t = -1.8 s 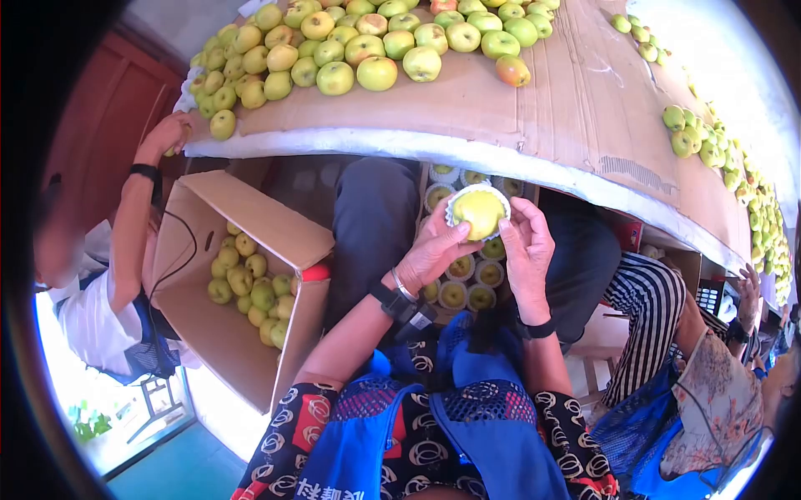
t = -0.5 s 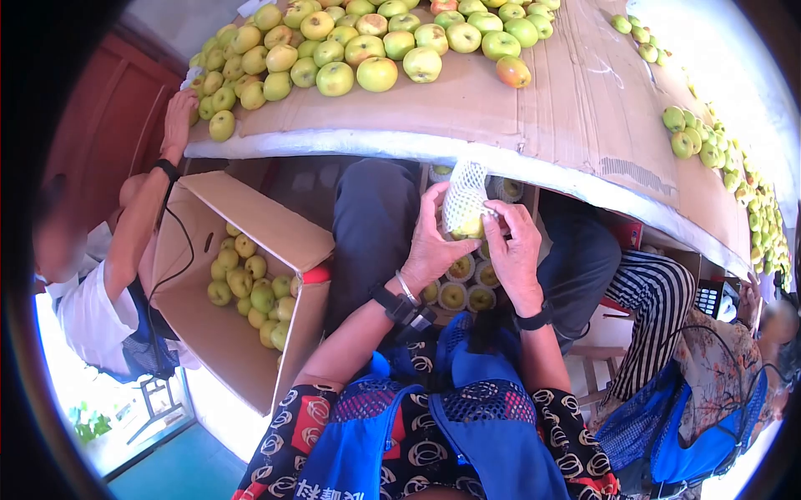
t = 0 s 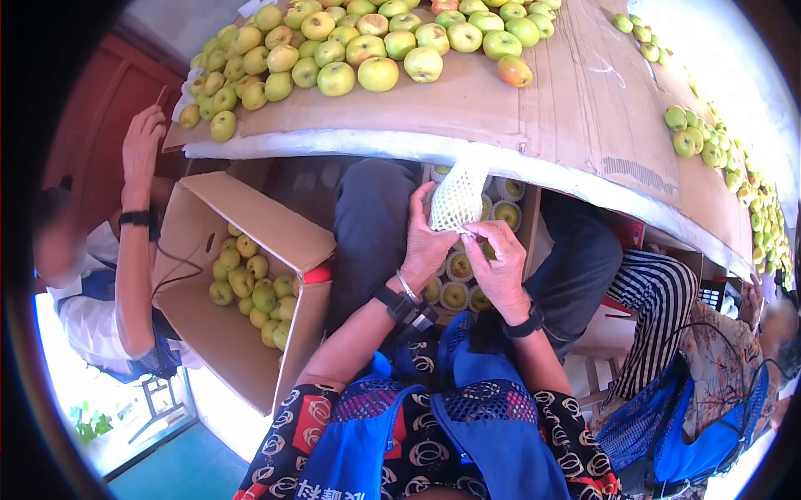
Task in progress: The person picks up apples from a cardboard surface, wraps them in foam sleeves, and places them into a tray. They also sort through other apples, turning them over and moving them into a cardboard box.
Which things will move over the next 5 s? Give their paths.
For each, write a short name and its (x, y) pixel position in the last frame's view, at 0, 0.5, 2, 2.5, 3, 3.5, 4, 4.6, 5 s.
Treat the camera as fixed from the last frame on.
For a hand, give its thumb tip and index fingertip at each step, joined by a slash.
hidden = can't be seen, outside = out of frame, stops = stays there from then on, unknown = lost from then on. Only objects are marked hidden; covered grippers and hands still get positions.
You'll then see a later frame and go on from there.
yellow-green apple: (456, 210) (469, 217) (492, 220) (473, 238) (464, 235) (465, 234) (468, 238) stops
white foam net sleeve: (458, 197) (474, 208) (491, 216) (479, 243) (469, 237) (462, 236) (465, 240) stops
left hand: (467, 227)/(437, 184) (469, 233)/(453, 189) (485, 250)/(484, 240) (453, 204)/(474, 207) (442, 206)/(467, 204) (438, 202)/(470, 201) (438, 200)/(465, 206) (434, 198)/(466, 204) (451, 210)/(463, 211)
right hand: (467, 239)/(470, 229) (464, 248)/(496, 211) (490, 236)/(491, 213) (479, 256)/(477, 225) (476, 254)/(478, 230) (475, 258)/(488, 225) (477, 258)/(491, 226) (479, 254)/(492, 218) (474, 254)/(489, 213)

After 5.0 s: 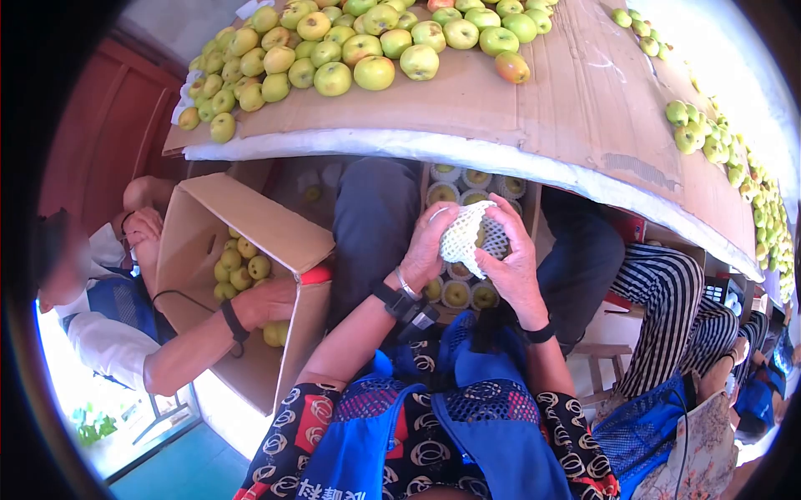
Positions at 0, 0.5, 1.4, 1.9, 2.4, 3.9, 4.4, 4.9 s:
yellow-green apple: (469, 236) (471, 241) (474, 252) (464, 235) (455, 228) (462, 226) (479, 223) (465, 220)
left hand: (449, 209)/(461, 209) (465, 225)/(472, 220) (459, 216)/(490, 211) (439, 211)/(477, 214) (433, 204)/(469, 203) (433, 206)/(464, 197) (444, 201)/(468, 202) (459, 214)/(462, 198)
right hand: (472, 253)/(488, 211) (466, 248)/(484, 214) (498, 231)/(495, 222) (495, 244)/(485, 221) (492, 245)/(503, 233) (436, 262)/(492, 202) (461, 245)/(518, 190) (458, 249)/(504, 187)

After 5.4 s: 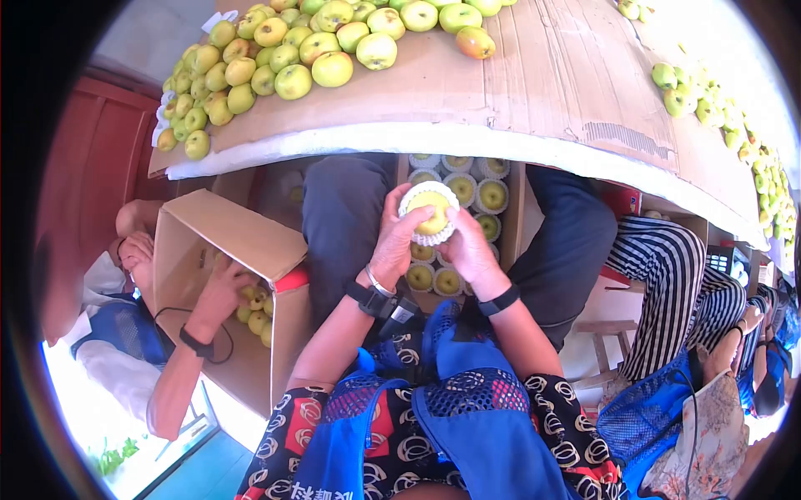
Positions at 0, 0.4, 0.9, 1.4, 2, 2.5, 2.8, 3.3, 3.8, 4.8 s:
yellow-green apple: (429, 212) (464, 185) (435, 186) (470, 180) (463, 223) (454, 220) stops
white foam net sleeve: (429, 215) (463, 188) (436, 188) (468, 182) (462, 225) (454, 221) stops
left hand: (430, 208)/(412, 184) (409, 176)/(406, 165) (415, 189)/(399, 163) (415, 185)/(400, 169) (412, 191)/(406, 174) (421, 196)/(413, 176) (423, 197)/(419, 180) (426, 200)/(425, 186) stops
right hand: (447, 211)/(437, 200) (486, 185)/(462, 173) (455, 186)/(446, 171) (479, 184)/(468, 170) (460, 223)/(461, 222) (456, 220)/(459, 221) (456, 220)/(461, 219) (449, 221)/(458, 213) (450, 223)/(468, 213) (446, 221)/(461, 205)

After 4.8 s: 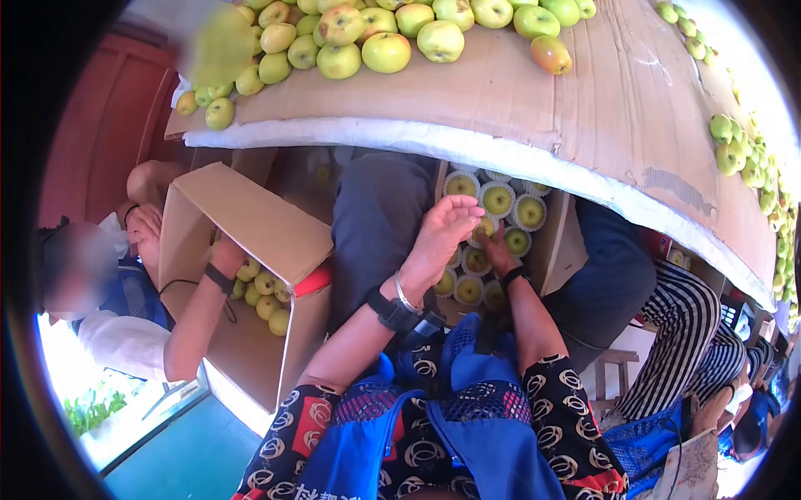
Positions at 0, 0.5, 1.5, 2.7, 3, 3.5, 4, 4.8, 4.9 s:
left hand: (474, 216)/(476, 204) (467, 222)/(469, 208) (477, 235)/(482, 226) (325, 185)/(315, 192) (345, 154)/(333, 158) unknown
right hand: (479, 230)/(495, 215) (485, 226)/(510, 217) (510, 222)/(497, 219) (504, 229)/(494, 222) (522, 221)/(512, 215) (496, 261)/(482, 213) (360, 381)/(363, 384) (419, 225)/(418, 221) (418, 235)/(415, 229)

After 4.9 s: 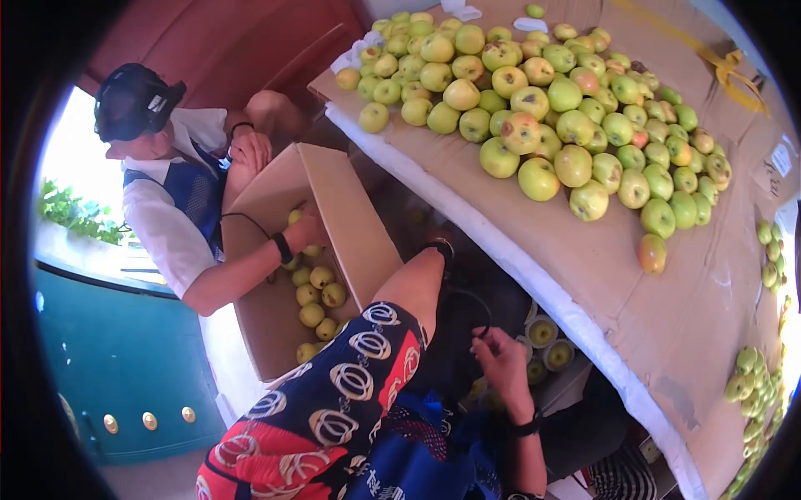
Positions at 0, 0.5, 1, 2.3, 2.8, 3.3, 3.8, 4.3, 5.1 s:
yellow-green apple: (417, 217) hidden hidden hidden hidden (481, 276) (514, 279) hidden hidden
white foam net sleeve: hidden hidden hidden hidden (453, 224) (458, 239) (454, 241) (490, 288) (491, 280)
white foam net sleeve: hidden hidden hidden hidden hidden (464, 268) (478, 255) (503, 295) (513, 305)
left hand: (443, 219)/(434, 218) (403, 256)/(393, 257) (414, 140)/(405, 140) (452, 240)/(447, 233) (457, 245)/(455, 244) (466, 260)/(482, 251) (459, 251)/(476, 235) (494, 298)/(499, 276) (500, 289)/(508, 286)
right hand: (476, 345)/(477, 337) (466, 309)/(469, 290) (469, 304)/(474, 288) (479, 307)/(489, 297) (476, 318)/(487, 310) (479, 318)/(505, 282) (508, 299)/(535, 264) (486, 95)/(485, 77) (526, 389)/(524, 377)

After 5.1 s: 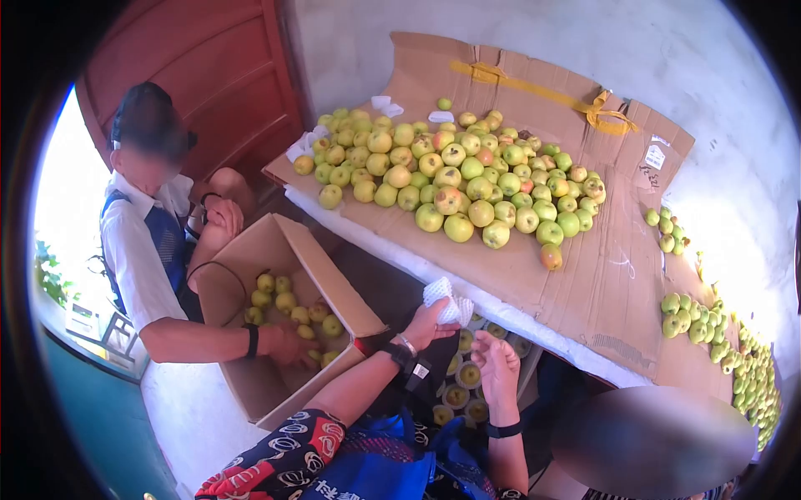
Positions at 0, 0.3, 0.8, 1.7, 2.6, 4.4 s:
white foam net sleeve: (439, 297) (481, 323) (519, 266) (365, 407) (463, 349) (464, 349)
white foam net sleeve: (459, 311) (508, 330) (523, 359) (512, 352) (516, 291) hidden
left hand: (447, 300)/(452, 301) (485, 324)/(497, 315) (515, 275)/(520, 265) (365, 418)/(373, 413) (468, 352)/(476, 344) (470, 337)/(474, 339)
right hand: (490, 347)/(485, 339) (529, 354)/(534, 339) (529, 364)/(532, 356) (520, 358)/(523, 347) (525, 298)/(526, 294) (588, 336)/(593, 322)

